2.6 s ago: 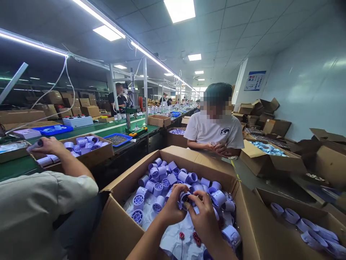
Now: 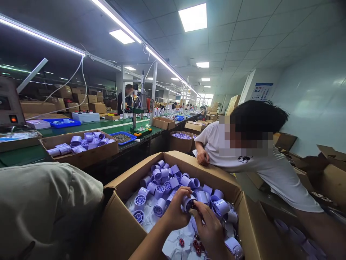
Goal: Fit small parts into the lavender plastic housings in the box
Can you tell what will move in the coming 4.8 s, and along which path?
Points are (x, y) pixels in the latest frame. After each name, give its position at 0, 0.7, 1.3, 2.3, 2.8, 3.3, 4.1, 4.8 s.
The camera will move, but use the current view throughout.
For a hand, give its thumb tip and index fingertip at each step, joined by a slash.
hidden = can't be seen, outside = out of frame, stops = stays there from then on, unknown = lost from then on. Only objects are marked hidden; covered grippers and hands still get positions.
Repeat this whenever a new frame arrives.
lavender plastic housing: (188, 203) (187, 202) (190, 210) (187, 209) (249, 213) hidden hidden hidden
lavender plastic housing: hidden hidden hidden hidden hidden hidden (172, 186) (172, 194)
left hand: (191, 212)/(191, 200) (192, 214)/(189, 198) (193, 222)/(191, 206) (189, 216)/(193, 208) (178, 198)/(175, 191) (174, 199)/(171, 192) (179, 186)/(175, 182) (175, 199)/(174, 193)
right hand: (194, 211)/(191, 204) (192, 209)/(188, 208) (192, 212)/(191, 195) (188, 209)/(185, 198) (250, 209)/(251, 206) (206, 211)/(205, 210) (188, 206)/(186, 207) (175, 235)/(174, 234)

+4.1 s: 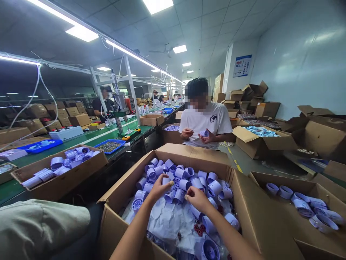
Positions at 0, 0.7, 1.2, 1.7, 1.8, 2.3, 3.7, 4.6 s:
lavender plastic housing: (167, 182) (169, 190) (177, 204) (171, 195) (170, 194) (168, 194) (171, 190) (174, 192)
left hand: (173, 181)/(169, 178) (173, 194)/(171, 188) (181, 217)/(189, 198) (174, 197)/(181, 180) (173, 196)/(180, 179) (171, 196)/(177, 178) (173, 198)/(174, 182) (172, 201)/(177, 185)
right hand: (186, 196)/(185, 198) (178, 227)/(176, 226) (187, 190)/(186, 196) (185, 191)/(182, 187) (184, 188)/(182, 184) (186, 186)/(186, 181) (183, 194)/(182, 189) (186, 196)/(181, 192)

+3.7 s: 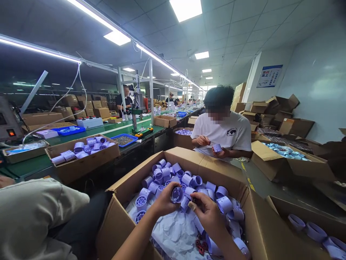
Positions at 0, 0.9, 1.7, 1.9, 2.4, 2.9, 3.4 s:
lavender plastic housing: (177, 194) (179, 197) (182, 202) (182, 203) (183, 204) (186, 207) (184, 217)
small red wired part: (193, 199) (191, 202) (189, 205) (186, 203) hidden hidden hidden
left hand: (177, 204)/(181, 188) (176, 206)/(183, 190) (177, 211)/(188, 197) (179, 212)/(189, 198) (180, 214)/(191, 199) (178, 219)/(192, 205) (174, 226)/(187, 216)
right hand: (189, 202)/(188, 197) (191, 205)/(187, 199) (191, 208)/(185, 205) (188, 207)/(181, 201) (188, 207)/(181, 203) (188, 208)/(188, 197) (190, 217)/(183, 208)

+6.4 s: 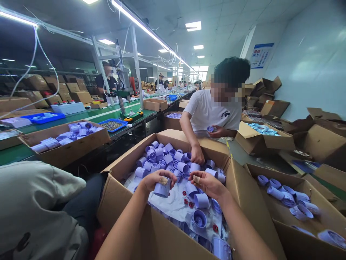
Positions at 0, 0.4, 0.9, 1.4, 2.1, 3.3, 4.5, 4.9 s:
lavender plastic housing: (162, 187) (167, 180) (181, 179) (178, 175) (171, 168) hidden (181, 172) (183, 175)
small red wired part: (193, 178) (197, 173) (191, 172) (188, 175) (182, 179) (179, 182) hidden hidden
left hand: (169, 183)/(176, 182) (173, 180)/(173, 163) (189, 191)/(182, 169) (186, 182)/(179, 167) (168, 161)/(170, 161) unknown
right hand: (193, 177)/(191, 175) (198, 171)/(198, 169) (193, 165)/(194, 168) unknown

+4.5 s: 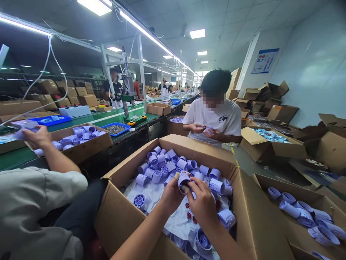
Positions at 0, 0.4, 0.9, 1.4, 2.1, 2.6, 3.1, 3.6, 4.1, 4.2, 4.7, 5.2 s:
lavender plastic housing: (184, 182) (187, 186) (185, 190) (184, 191) (289, 185) (310, 203) stops
lavender plastic housing: hidden hidden hidden hidden hidden hidden (155, 164) (168, 168) (170, 172) (170, 176) (171, 176) (178, 181)
small red wired part: hidden hidden hidden hidden hidden hidden hidden hidden (184, 184) (187, 181) (192, 176) (191, 174)
left hand: (179, 172)/(187, 174) (183, 175)/(189, 178) (183, 179)/(186, 182) (183, 180)/(187, 184) unknown
right hand: (187, 185)/(184, 183) (190, 188)/(189, 180) (189, 192)/(185, 185) (185, 192)/(185, 182) (286, 176)/(272, 170) (188, 205)/(182, 203) (187, 205)/(182, 202) (176, 205)/(177, 202) (180, 186)/(183, 185) (182, 181)/(187, 182) (194, 175)/(194, 172) (195, 175)/(192, 172)

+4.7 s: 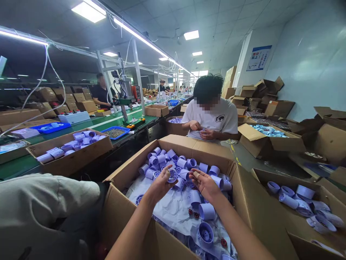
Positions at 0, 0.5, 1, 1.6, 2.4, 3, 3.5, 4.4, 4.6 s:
lavender plastic housing: (171, 176) (178, 180) (181, 182) (177, 185) (173, 182) (172, 179) (174, 181) (177, 184) (178, 184)
small red wired part: (191, 174) (191, 172) (190, 172) (187, 175) (190, 179) (192, 181) (185, 184) (184, 181) (182, 182)
left hand: (171, 171)/(172, 166) (187, 194)/(176, 177) (187, 193)/(183, 172) (186, 202)/(184, 180) (179, 195)/(180, 172) (176, 188)/(177, 173) (181, 187)/(180, 174) (184, 191)/(184, 178) (183, 190)/(184, 177)
right hand: (193, 173)/(193, 170) (194, 173)/(191, 170) (193, 174)/(192, 170) (187, 176)/(185, 173) (190, 182)/(190, 179) (191, 184)/(191, 179) (185, 187)/(185, 183) (181, 184)/(183, 180) (181, 185)/(180, 182)

